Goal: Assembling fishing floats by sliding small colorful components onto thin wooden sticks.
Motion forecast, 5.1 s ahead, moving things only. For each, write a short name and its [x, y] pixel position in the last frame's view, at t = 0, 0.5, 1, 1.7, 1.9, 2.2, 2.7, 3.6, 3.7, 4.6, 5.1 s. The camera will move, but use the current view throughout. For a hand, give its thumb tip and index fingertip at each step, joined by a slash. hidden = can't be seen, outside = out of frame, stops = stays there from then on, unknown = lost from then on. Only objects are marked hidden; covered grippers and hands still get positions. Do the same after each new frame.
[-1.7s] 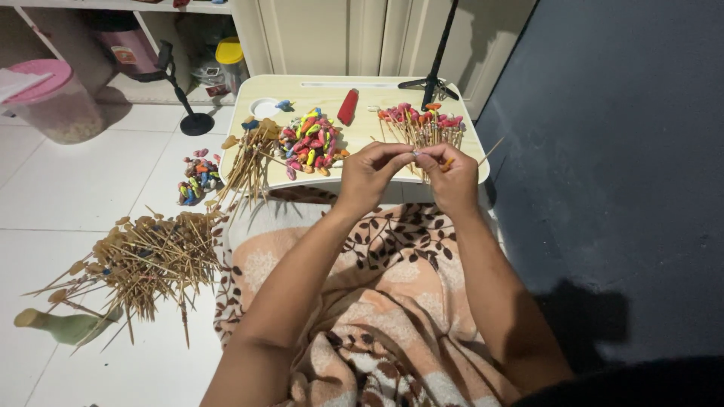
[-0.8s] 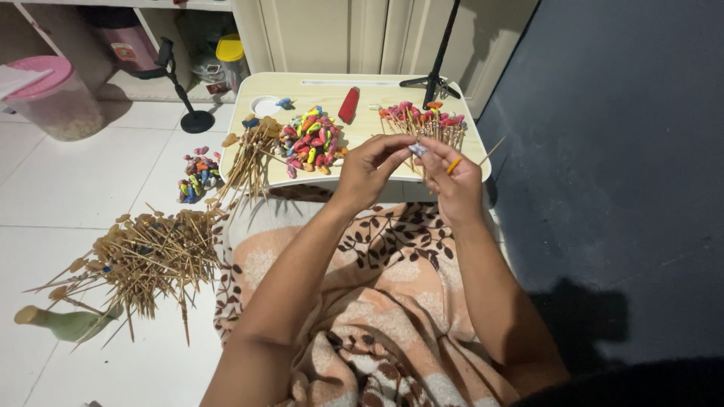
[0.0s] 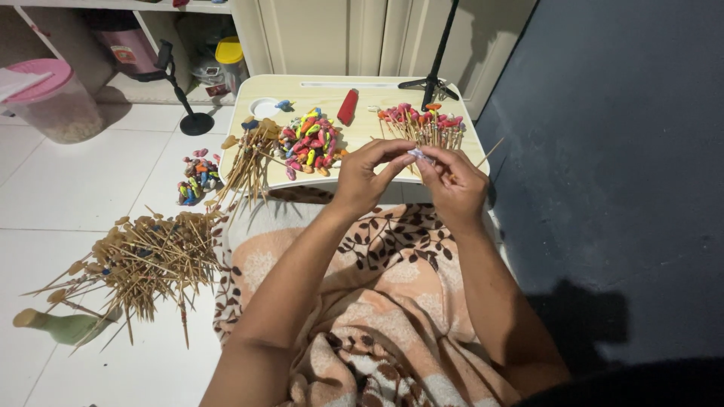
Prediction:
small orange-handled tool: [447, 176] [440, 176] [449, 170] [451, 171] [454, 172] [454, 171] [455, 171] [446, 166] [444, 167] [438, 160] [447, 150]
lavender float body: [417, 155] [419, 160] [415, 161] [417, 156] [418, 159] [416, 156] [416, 152] [410, 149] [406, 148] [400, 152] [339, 126]
left hand: [409, 158]/[413, 143] [412, 158]/[416, 152] [410, 161]/[414, 154] [412, 164]/[414, 148] [407, 157]/[409, 151] [404, 153]/[407, 149] [396, 143]/[404, 144] [412, 161]/[408, 141] [408, 156]/[405, 140] [399, 155]/[398, 146] [340, 135]/[335, 131]
right hand: [418, 158]/[423, 148] [423, 155]/[425, 154] [421, 162]/[416, 157] [421, 160]/[421, 153] [420, 161]/[422, 158] [423, 158]/[419, 152] [428, 158]/[426, 139] [421, 158]/[418, 147] [417, 158]/[414, 147] [410, 155]/[408, 150] [427, 147]/[425, 137]

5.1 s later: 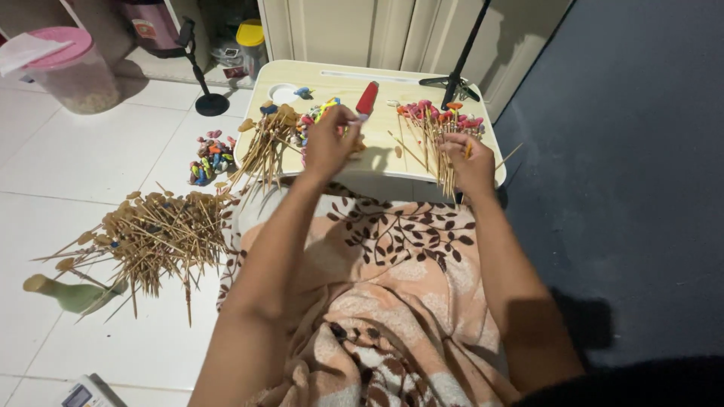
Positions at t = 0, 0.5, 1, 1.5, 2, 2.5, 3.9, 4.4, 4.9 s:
small orange-handled tool: [467, 150] hidden hidden hidden hidden hidden hidden hidden [478, 162]
left hand: [361, 127]/[356, 122] [320, 112]/[310, 105] [353, 124]/[353, 112] [407, 178]/[408, 159] [409, 176]/[409, 158] [411, 174]/[409, 157] [414, 183]/[416, 168] [414, 184]/[422, 159] [415, 131]/[423, 112]
right hand: [447, 146]/[446, 135] [446, 145]/[441, 141] [454, 151]/[449, 144] [454, 149]/[453, 143] [436, 141]/[437, 143] [441, 135]/[444, 142] [446, 130]/[448, 136] [450, 129]/[448, 134] [455, 165]/[452, 166]

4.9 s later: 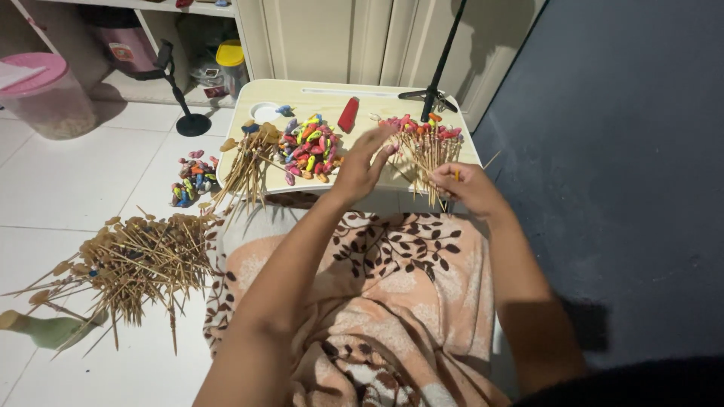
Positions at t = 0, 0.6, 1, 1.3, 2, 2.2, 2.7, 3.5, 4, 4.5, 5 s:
small orange-handled tool: [456, 174] [442, 175] [431, 176] [430, 174] [432, 172] [433, 171] [419, 172] hidden hidden [415, 168] hidden
pink float body: hidden [382, 149] [398, 159] [400, 158] [400, 160] [400, 156] [398, 160] [405, 154] [406, 158] [407, 163] hidden
thin wooden stick: hidden [408, 177] [457, 121] [457, 116] [469, 159] [466, 132] [462, 157] [470, 148] [418, 198] [430, 198] [465, 184]
left hand: [393, 147]/[399, 129] [385, 155]/[384, 139] [403, 168]/[399, 147] [406, 167]/[402, 147] [406, 168]/[406, 148] [406, 164]/[404, 146] [403, 169]/[406, 153] [408, 163]/[407, 146] [401, 176]/[411, 163] [405, 169]/[414, 157] [405, 168]/[410, 166]
right hand: [434, 178]/[431, 179] [446, 159]/[441, 144] [407, 163]/[412, 158] [410, 164]/[413, 160] [411, 160]/[411, 164] [414, 160]/[414, 153] [411, 181]/[410, 169] [413, 162]/[415, 164] [413, 174]/[413, 177] [418, 175]/[413, 171] [419, 174]/[413, 169]

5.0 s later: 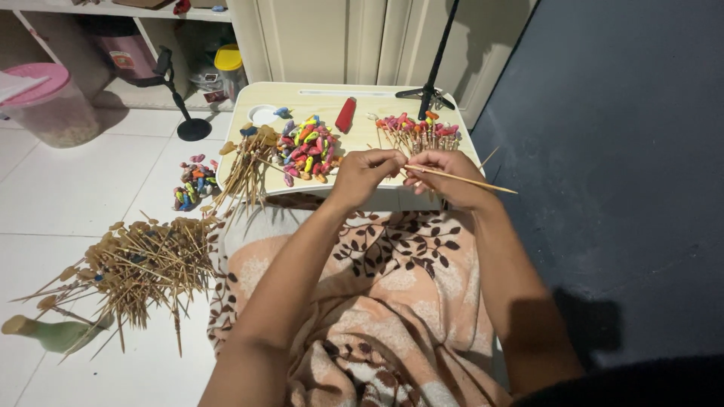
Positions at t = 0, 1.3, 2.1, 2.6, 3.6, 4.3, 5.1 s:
small orange-handled tool: hidden hidden hidden [409, 172] hidden [441, 154] [445, 152]
thin wooden stick: [460, 179] [436, 199] [413, 166] [434, 165] [428, 131] hidden hidden
left hand: [400, 165]/[405, 163] [409, 165]/[411, 139] [400, 151]/[395, 145] [408, 161]/[403, 150] [397, 155]/[392, 163] [412, 157]/[417, 141] [412, 163]/[421, 147]
right hand: [415, 170]/[408, 166] [410, 158]/[413, 149] [393, 168]/[403, 150] [401, 169]/[402, 156] [398, 162]/[409, 126] [417, 155]/[414, 144] [420, 157]/[418, 150]

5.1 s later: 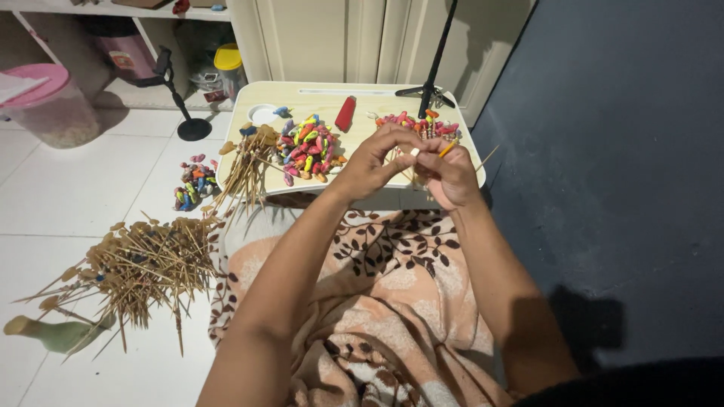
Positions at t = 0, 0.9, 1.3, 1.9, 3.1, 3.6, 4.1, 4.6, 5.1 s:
small orange-handled tool: [447, 149] [444, 145] [444, 145] [431, 149] [417, 153] [428, 158] [427, 164] hidden hidden
small white piece: [415, 151] [420, 139] [421, 139] [408, 143] [397, 157] [403, 140] [410, 160] [408, 151] hidden
left hand: [414, 160]/[423, 144] [337, 129]/[341, 125] [251, 138]/[247, 138] [331, 130]/[323, 128] [393, 151]/[392, 145] [400, 145]/[398, 136] [397, 163]/[398, 158] [388, 150]/[391, 146] [399, 159]/[400, 148]
right hand: [422, 154]/[420, 147] [422, 142]/[427, 139] [423, 143]/[427, 138] [409, 145]/[415, 142] [405, 149]/[407, 155] [402, 152]/[399, 144] [394, 175]/[397, 143] [412, 152]/[412, 147] [409, 156]/[409, 146]

